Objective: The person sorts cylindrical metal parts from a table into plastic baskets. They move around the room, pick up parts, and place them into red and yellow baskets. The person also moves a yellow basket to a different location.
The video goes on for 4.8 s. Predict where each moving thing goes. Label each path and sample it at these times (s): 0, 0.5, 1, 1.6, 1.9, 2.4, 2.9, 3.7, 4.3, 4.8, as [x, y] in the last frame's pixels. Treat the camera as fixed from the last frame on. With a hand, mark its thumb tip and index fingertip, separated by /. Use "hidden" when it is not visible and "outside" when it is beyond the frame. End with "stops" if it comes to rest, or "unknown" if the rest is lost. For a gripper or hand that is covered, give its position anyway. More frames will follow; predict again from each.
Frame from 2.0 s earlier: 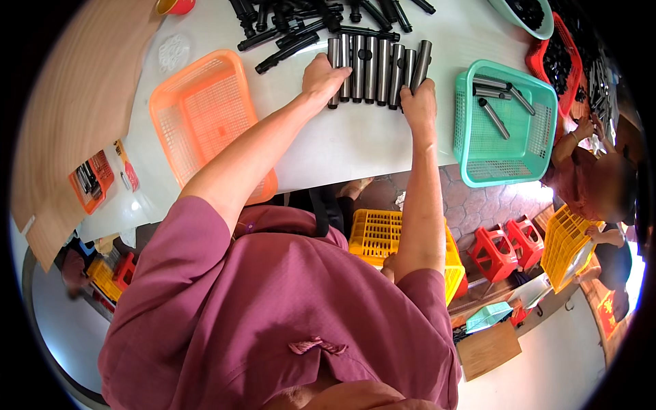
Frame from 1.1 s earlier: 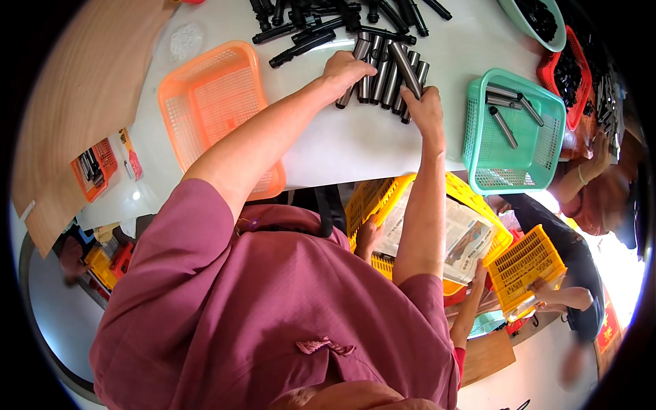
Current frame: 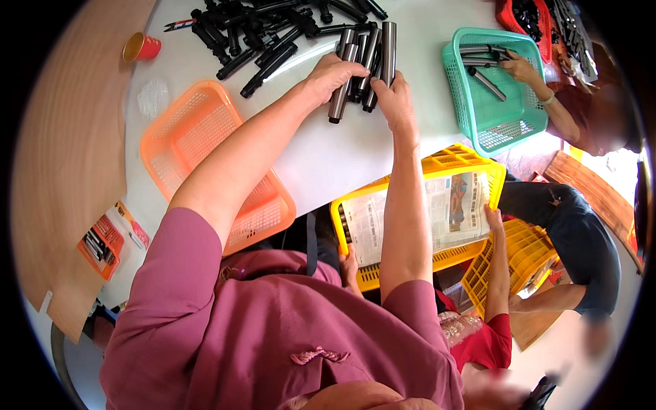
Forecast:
bunch of metal tubes with black ends: [365, 66] [370, 64] [367, 81] [231, 145] [224, 132] [212, 128] [192, 161] stops
left hand: [366, 71]/[363, 71] [376, 68]/[370, 69] [381, 80]/[380, 83] [243, 134]/[258, 128] [233, 124]/[237, 127] [219, 110]/[222, 93] [194, 137]/[191, 126] [223, 214]/[221, 192] [221, 196]/[218, 188] [210, 193]/[207, 181]
right hand: [377, 80]/[382, 79] [375, 84]/[392, 66] [371, 104]/[389, 81] [249, 155]/[289, 127] [225, 141]/[265, 121] [223, 141]/[245, 140] [247, 167]/[259, 170] [228, 212]/[232, 201] [261, 226]/[265, 220] [321, 251]/[327, 248]

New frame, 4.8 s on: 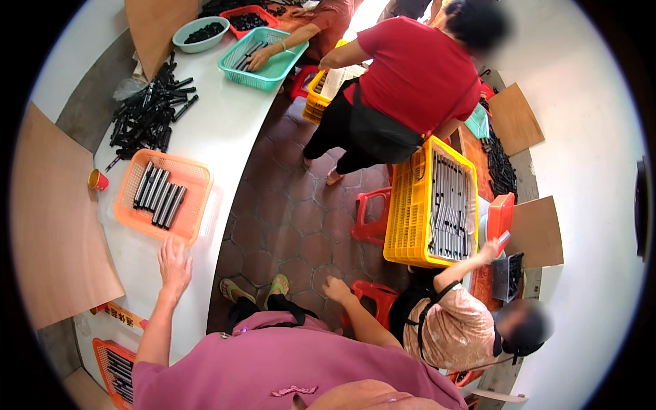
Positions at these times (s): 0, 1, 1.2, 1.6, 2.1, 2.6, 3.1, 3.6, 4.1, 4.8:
left hand: [188, 259]/[181, 245] [209, 318]/[204, 319] [211, 319]/[207, 322] [212, 326]/[209, 328] [210, 331]/[207, 334] [207, 330]/[206, 334] [251, 330]/[253, 334] [314, 353]/[317, 354] [314, 378]/[316, 377] [318, 381]/[321, 378]
right hand: [322, 283]/[326, 281] [319, 280]/[322, 277] [322, 282]/[326, 278] [315, 277]/[319, 274] [314, 278]/[318, 274] [310, 272]/[315, 268] [322, 246]/[322, 242] [299, 237]/[301, 236] [301, 268]/[301, 262] [282, 307]/[284, 301]

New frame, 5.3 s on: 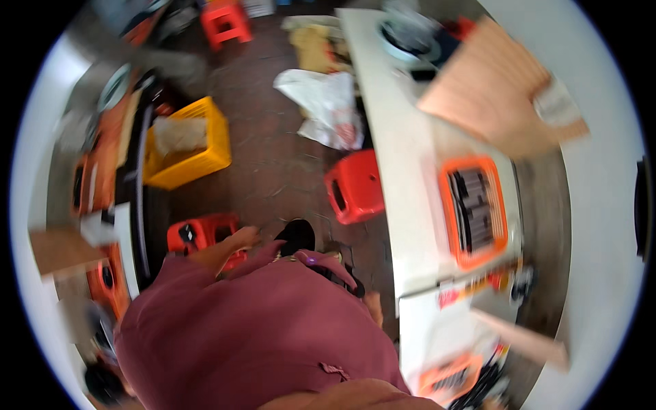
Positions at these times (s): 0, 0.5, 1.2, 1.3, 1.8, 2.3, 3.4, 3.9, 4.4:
left hand: [259, 240]/[256, 240] [272, 213]/[271, 214] [240, 204]/[240, 209] [239, 201]/[239, 206] [246, 175]/[247, 181] [228, 139]/[228, 145] [254, 81]/[254, 84] [235, 80]/[235, 85] [226, 83]/[227, 87]
right hand: [361, 290]/[357, 298] [359, 250]/[361, 259] [354, 187]/[357, 192] [354, 172]/[358, 177] [331, 100]/[333, 104] [322, 75]/[323, 78] [306, 30]/[307, 31] [297, 27]/[298, 30] [293, 34]/[294, 36]

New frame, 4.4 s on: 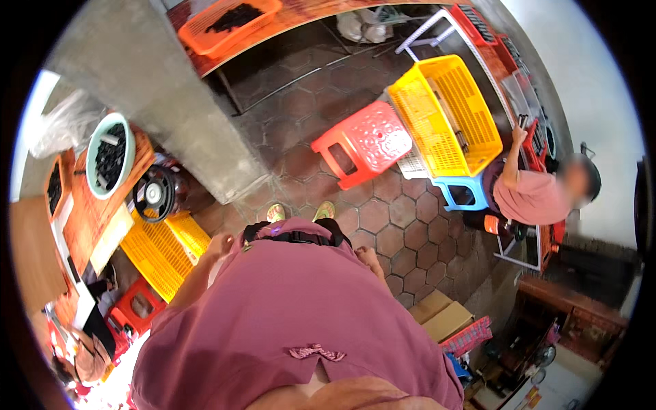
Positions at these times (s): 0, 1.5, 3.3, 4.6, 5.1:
left hand: [233, 241]/[233, 240] [232, 246]/[230, 242] [273, 217]/[273, 220] [446, 116]/[441, 120] [483, 129]/[478, 135]
right hand: [357, 250]/[356, 251] [357, 238]/[355, 241] [457, 149]/[456, 146] [514, 130]/[517, 133] [510, 137]/[510, 140]

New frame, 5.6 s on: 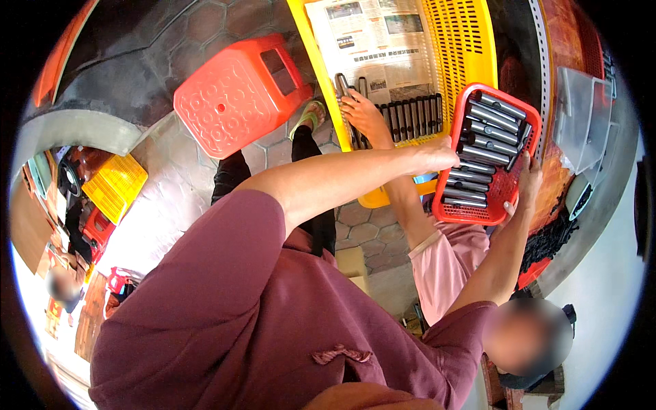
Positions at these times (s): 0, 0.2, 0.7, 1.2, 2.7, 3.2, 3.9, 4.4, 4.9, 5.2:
red basket of metal tubes: [486, 154] [490, 154] [462, 125] [263, 122] [254, 99] [261, 90] [266, 82] hidden hidden hidden
left hand: [458, 165]/[459, 160] [458, 165]/[457, 157] [420, 148]/[426, 135] [239, 141]/[244, 136] [200, 153]/[202, 152] [215, 193]/[217, 191] [206, 204]/[209, 197] [181, 240]/[184, 234] [197, 258]/[199, 253] [202, 280]/[204, 277]
right hand: [528, 153]/[528, 157] [531, 146]/[532, 153] [530, 105]/[534, 112] [339, 69]/[353, 67] [311, 117]/[323, 108] [310, 126]/[318, 117] [272, 132]/[281, 132] [172, 164]/[178, 163] [135, 168]/[138, 166] [137, 210]/[140, 207]

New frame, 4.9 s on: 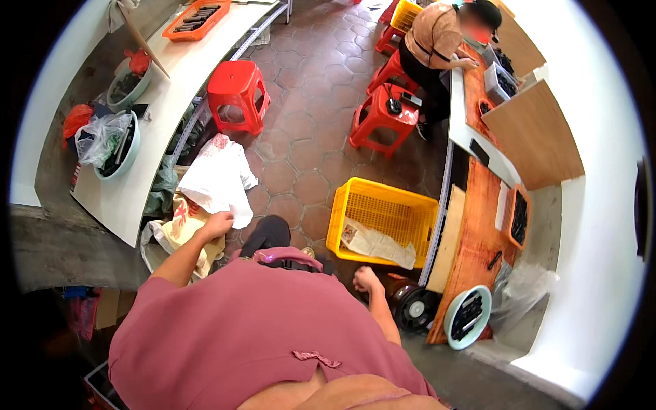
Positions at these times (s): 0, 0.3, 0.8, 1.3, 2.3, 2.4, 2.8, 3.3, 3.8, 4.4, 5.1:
single short metal tube: hidden hidden hidden hidden hidden hidden [210, 9] [201, 14] [240, 44] [236, 65] [235, 70]
yellow crate with a crumpled newspaper sheet: [383, 223] [383, 223] [383, 223] [383, 223] [383, 223] [383, 223] [383, 223] [378, 219] [363, 168] [334, 85] [321, 42]
left hand: [229, 220]/[230, 220] [203, 161]/[204, 161] [256, 89]/[256, 92] [251, 105]/[250, 106] [228, 21]/[228, 19] [223, 24]/[224, 23] [209, 9]/[207, 10] [196, 19]/[196, 17] [237, 51]/[236, 49] [233, 71]/[234, 72] [242, 75]/[244, 80]
right hand: [353, 278]/[352, 281] [340, 203]/[337, 205] [369, 226]/[375, 229] [381, 248]/[383, 255] [320, 228]/[317, 232] [312, 233]/[308, 236] [304, 229]/[318, 241] [328, 231]/[334, 235] [328, 198]/[336, 199] [333, 106]/[338, 106] [329, 50]/[333, 49]

